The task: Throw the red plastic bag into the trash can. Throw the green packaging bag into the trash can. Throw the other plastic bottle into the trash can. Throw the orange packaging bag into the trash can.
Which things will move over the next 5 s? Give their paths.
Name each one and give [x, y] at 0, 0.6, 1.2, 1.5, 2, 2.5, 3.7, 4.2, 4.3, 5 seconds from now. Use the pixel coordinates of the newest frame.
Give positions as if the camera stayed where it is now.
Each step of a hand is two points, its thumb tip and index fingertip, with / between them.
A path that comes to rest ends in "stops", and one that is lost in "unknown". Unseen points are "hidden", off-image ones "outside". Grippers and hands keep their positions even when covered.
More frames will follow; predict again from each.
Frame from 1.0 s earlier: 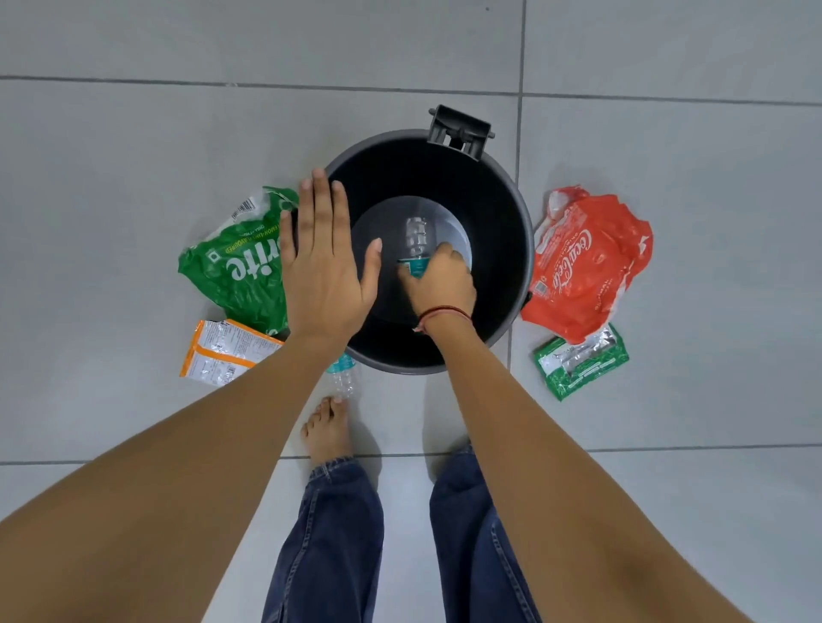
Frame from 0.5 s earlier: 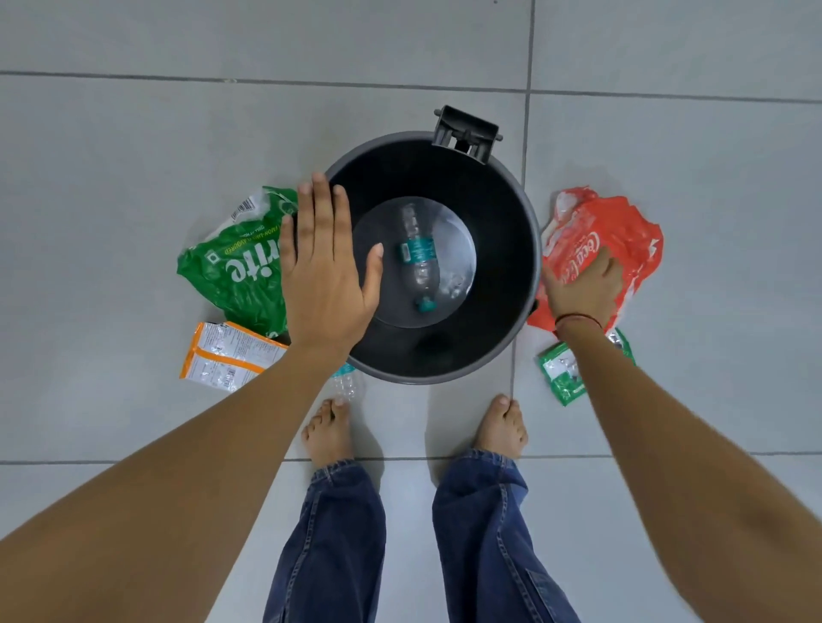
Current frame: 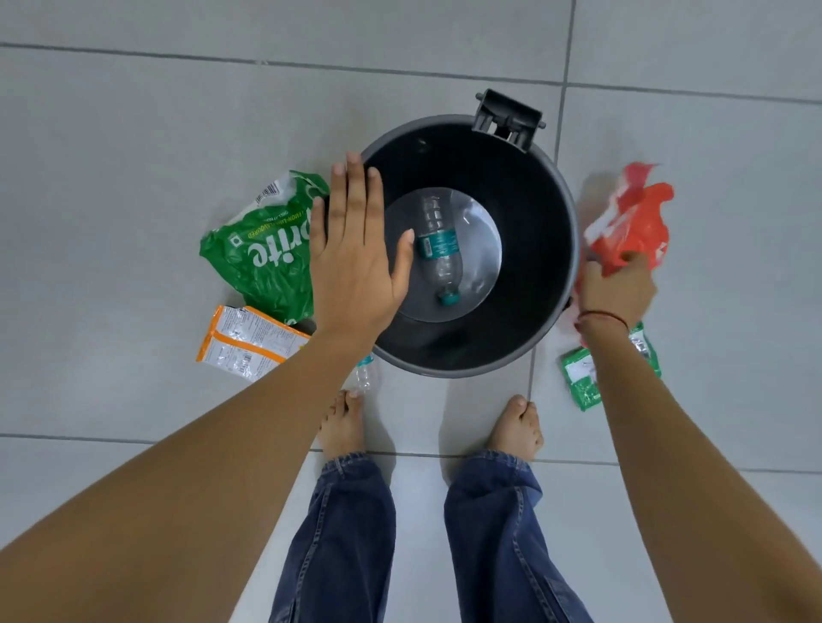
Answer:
red Coca-Cola plastic bag: [629, 231] [439, 247] [442, 260] stops
small green packaging bag: [609, 366] [609, 366] [609, 366] [601, 343] [512, 172] [435, 247] [451, 252] stops
clear plastic bottle with teal label: [363, 369] [363, 369] [363, 369] [363, 369] [363, 369] [363, 369] [370, 214] [458, 239] [456, 265] [456, 265]
orange and silver packaging bag: [253, 346] [253, 346] [253, 346] [253, 346] [253, 346] [253, 346] [253, 346] [253, 346] [253, 346] [258, 365]
left hand: [405, 227]/[366, 169] [394, 213]/[356, 158] [405, 223]/[368, 162] [406, 222]/[370, 159] [390, 218]/[354, 157] [393, 246]/[352, 181] [399, 215]/[318, 175] [469, 253]/[426, 199] [454, 251]/[421, 200] [358, 415]/[348, 398]
right hand: [599, 264]/[614, 258] [384, 280]/[401, 240] [599, 305]/[633, 300] [544, 338]/[580, 349] [524, 275]/[534, 189] [405, 284]/[418, 241] [510, 208]/[554, 153] [513, 206]/[553, 150] [513, 206]/[553, 151] [513, 205]/[560, 148]

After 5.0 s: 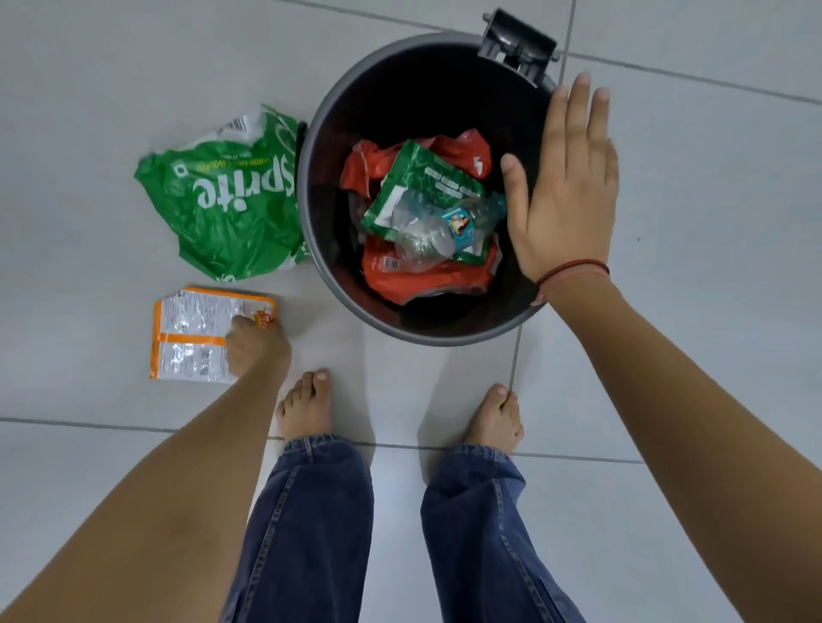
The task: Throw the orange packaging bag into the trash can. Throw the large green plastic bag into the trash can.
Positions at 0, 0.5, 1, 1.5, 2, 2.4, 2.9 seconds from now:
orange and silver packaging bag: [212, 337] [328, 228] [416, 192] [422, 201] stops
large green Sprite plastic bag: [226, 194] [226, 194] [226, 194] [221, 187] [221, 254] [314, 146] [401, 187]
left hand: [326, 398]/[315, 381] [349, 283]/[368, 275] [480, 212]/[441, 173] [310, 314]/[289, 309] [271, 279]/[265, 276] [421, 215]/[412, 185] [500, 246]/[480, 199]
right hand: [517, 149]/[573, 87] [523, 142]/[569, 87] [530, 138]/[568, 88] [528, 140]/[570, 89] [528, 141]/[571, 87] [532, 144]/[565, 95] [528, 147]/[561, 95]

